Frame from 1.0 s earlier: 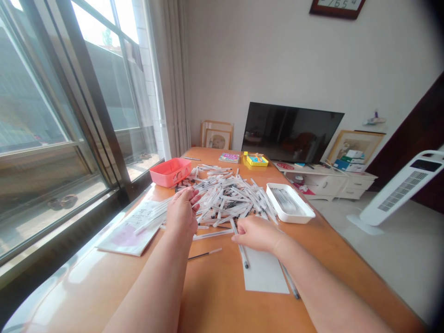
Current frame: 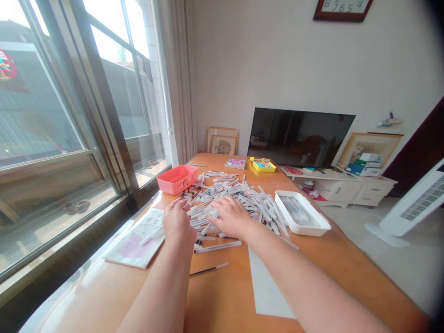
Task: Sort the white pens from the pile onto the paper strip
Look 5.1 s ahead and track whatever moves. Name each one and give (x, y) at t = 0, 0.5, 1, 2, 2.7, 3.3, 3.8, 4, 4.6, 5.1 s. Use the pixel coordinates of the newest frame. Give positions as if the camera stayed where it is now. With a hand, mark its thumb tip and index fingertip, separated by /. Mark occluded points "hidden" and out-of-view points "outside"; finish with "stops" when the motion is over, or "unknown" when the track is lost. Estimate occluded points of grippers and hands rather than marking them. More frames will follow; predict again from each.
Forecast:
left hand: (186, 202)/(182, 200) (199, 202)/(198, 201) (211, 205)/(209, 204) (227, 227)/(233, 227) (226, 224)/(230, 223) (224, 225)/(230, 220) (233, 231)/(238, 229) (229, 229)/(233, 230) (229, 231)/(234, 228) (235, 231)/(239, 227)
right hand: (211, 220)/(212, 208) (230, 234)/(231, 226) (257, 239)/(254, 235) (266, 230)/(259, 230) (257, 237)/(261, 239) (258, 230)/(260, 232) (260, 204)/(255, 204) (249, 203)/(241, 198) (242, 206)/(237, 201) (243, 206)/(237, 203)

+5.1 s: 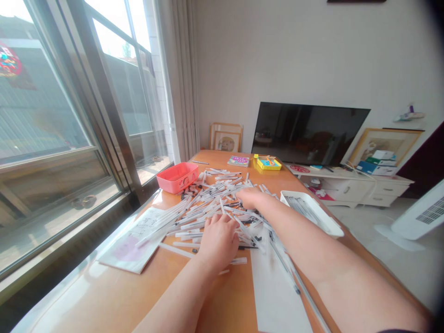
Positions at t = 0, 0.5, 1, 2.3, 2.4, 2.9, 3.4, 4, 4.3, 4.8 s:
left hand: (236, 235)/(240, 231) (255, 256)/(263, 258) (242, 254)/(247, 263) (228, 232)/(234, 232) (229, 232)/(235, 232) (230, 229)/(236, 229) (230, 225)/(235, 225) (231, 227)/(235, 225) (230, 226)/(234, 225) (242, 238)/(244, 232)
right hand: (246, 207)/(239, 203) (242, 206)/(235, 204) (241, 202)/(235, 201) (266, 245)/(243, 236) (270, 247)/(245, 235) (272, 249)/(253, 240) (278, 240)/(265, 234) (261, 239)/(264, 240) (267, 236)/(270, 239) (254, 236)/(255, 235)

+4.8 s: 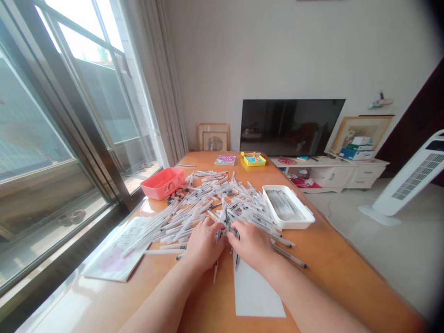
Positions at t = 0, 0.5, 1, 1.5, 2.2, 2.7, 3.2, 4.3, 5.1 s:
translucent white pen barrel: hidden hidden hidden hidden hidden (215, 242) (220, 240) (226, 236) (197, 223)
thin black ink refill: hidden hidden hidden hidden (220, 233) (246, 220) (248, 218) (236, 226) hidden
left hand: (223, 236)/(225, 230) (211, 232)/(217, 227) (192, 219)/(192, 215) (188, 223)/(185, 221) (197, 214)/(199, 215) (225, 234)/(226, 232) (224, 240)/(228, 241) (224, 242)/(229, 242) (203, 219)/(203, 224)
right hand: (232, 233)/(235, 232) (244, 229)/(248, 232) (247, 226)/(247, 229) (228, 251)/(213, 246) (230, 235)/(223, 236) (259, 210)/(258, 211) (261, 209)/(262, 207) (244, 222)/(241, 220) (237, 208)/(235, 208)

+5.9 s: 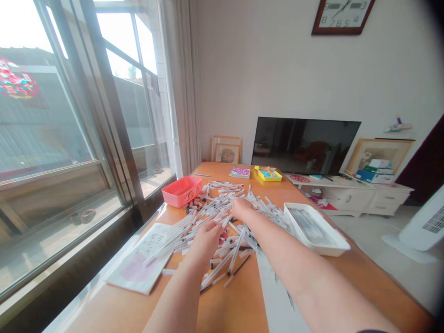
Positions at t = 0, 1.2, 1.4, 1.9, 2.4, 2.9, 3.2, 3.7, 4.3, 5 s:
translucent white pen barrel: (222, 225) (242, 241) (231, 235) (214, 223) hidden hidden hidden hidden (241, 241) (261, 251)
left hand: (225, 228)/(226, 233) (251, 239)/(248, 247) (238, 231)/(237, 237) (219, 220)/(219, 223) (214, 219)/(215, 220) (214, 219)/(215, 220) (214, 218)/(215, 220) (216, 219)/(216, 220) (251, 237)/(249, 244) (267, 253)/(267, 259)
right hand: (230, 209)/(233, 204) (276, 244)/(275, 247) (277, 239)/(273, 238) (258, 249)/(252, 249) (219, 258)/(218, 259) (214, 260)/(214, 258) (217, 262)/(216, 256) (221, 261)/(219, 259) (274, 234)/(272, 238) (279, 241)/(275, 240)

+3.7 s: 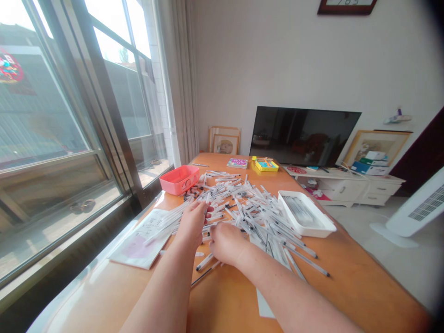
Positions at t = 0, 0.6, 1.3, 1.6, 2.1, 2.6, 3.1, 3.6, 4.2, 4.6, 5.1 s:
translucent white pen barrel: hidden (233, 222) (251, 230) (253, 231) (252, 232) stops
left hand: (211, 203)/(211, 205) (243, 219)/(241, 225) (256, 232)/(256, 237) (257, 233)/(256, 239) (258, 234)/(256, 240) (256, 234)/(255, 241) (259, 239)/(255, 243) (258, 237)/(255, 242) (260, 237)/(255, 242) (258, 231)/(254, 246) (260, 238)/(254, 241)
right hand: (215, 241)/(214, 240) (264, 215)/(262, 219) (269, 221)/(265, 221) (268, 224)/(264, 223) (267, 225)/(263, 224) (266, 226)/(263, 227) (264, 223)/(273, 239) (265, 225)/(270, 237) (266, 223)/(272, 237) (267, 221)/(275, 235) (266, 219)/(271, 234)

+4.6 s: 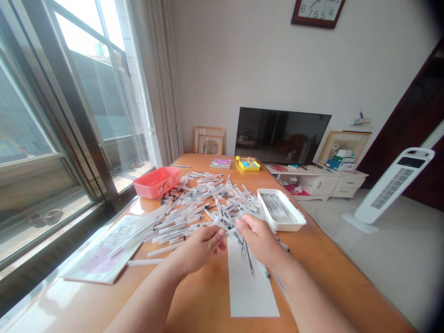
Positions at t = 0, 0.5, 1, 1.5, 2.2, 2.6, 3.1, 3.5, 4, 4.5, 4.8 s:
translucent white pen barrel: (227, 233) (228, 235) (229, 235) (225, 237) (227, 234) (241, 219) (240, 220) (240, 220) (239, 217) (237, 216) (232, 219)
left hand: (228, 233)/(226, 247) (231, 239)/(227, 242) (232, 240)/(226, 249) (232, 234)/(231, 247) (221, 221)/(222, 227) (192, 218)/(192, 220) (192, 238)/(198, 238) (195, 237)/(200, 238) (213, 219)/(213, 222) (212, 215)/(212, 223) (212, 214)/(213, 224)
right hand: (238, 221)/(247, 235) (238, 219)/(244, 234) (237, 219)/(243, 234) (239, 218)/(235, 226) (243, 214)/(240, 221) (256, 208)/(257, 213) (255, 210)/(256, 216) (255, 209)/(256, 215) (258, 206)/(257, 213) (258, 206)/(256, 212) (252, 210)/(251, 214)

